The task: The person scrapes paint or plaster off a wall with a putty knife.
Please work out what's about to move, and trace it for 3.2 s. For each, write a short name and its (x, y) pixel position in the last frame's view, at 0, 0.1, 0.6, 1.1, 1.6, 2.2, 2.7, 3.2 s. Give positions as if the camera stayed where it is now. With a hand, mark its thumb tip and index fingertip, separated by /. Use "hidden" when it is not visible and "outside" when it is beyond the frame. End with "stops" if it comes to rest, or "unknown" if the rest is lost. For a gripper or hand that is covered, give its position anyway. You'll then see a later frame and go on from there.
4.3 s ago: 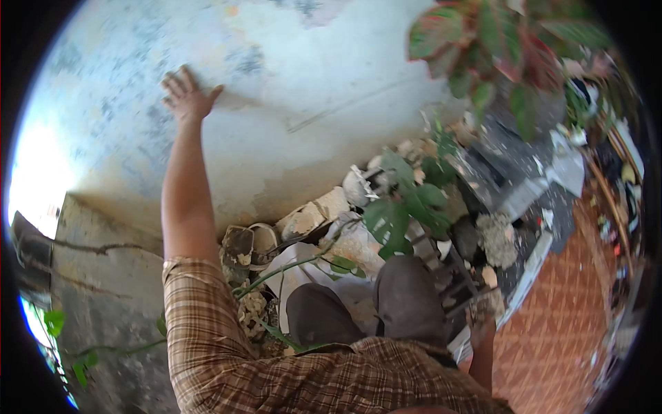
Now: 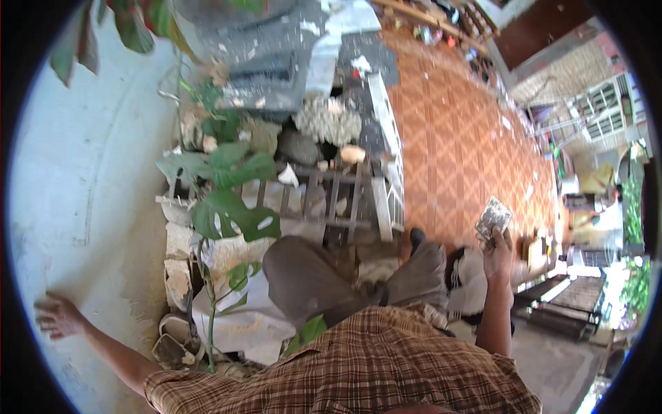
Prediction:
plaster-stained putty knife: (493, 219) (489, 191) (453, 86) (451, 56) (442, 22) (428, 1) outside hidden
right hand: (491, 227)/(492, 216) (491, 201)/(490, 190) (455, 95)/(451, 91) (455, 63)/(451, 62) (449, 24)/(448, 24) outside outside outside

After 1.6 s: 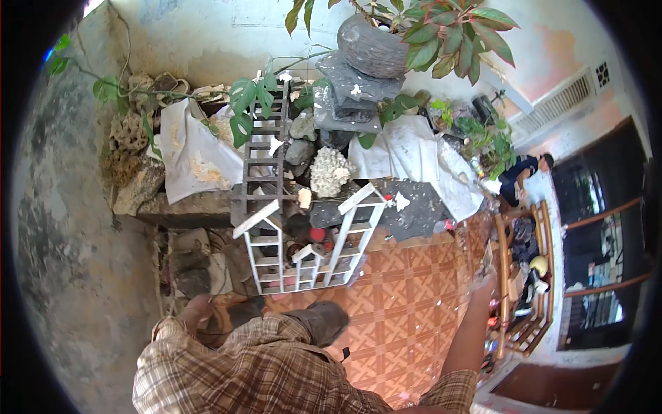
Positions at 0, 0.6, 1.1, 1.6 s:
plaster-stained putty knife: (487, 258) (514, 258) (523, 231) hidden
left hand: (220, 307)/(218, 300) (422, 264)/(416, 255) (362, 327)/(355, 325) (432, 272)/(426, 273)
right hand: (490, 266)/(489, 266) (520, 260)/(518, 259) (529, 228)/(524, 225) (530, 207)/(525, 208)

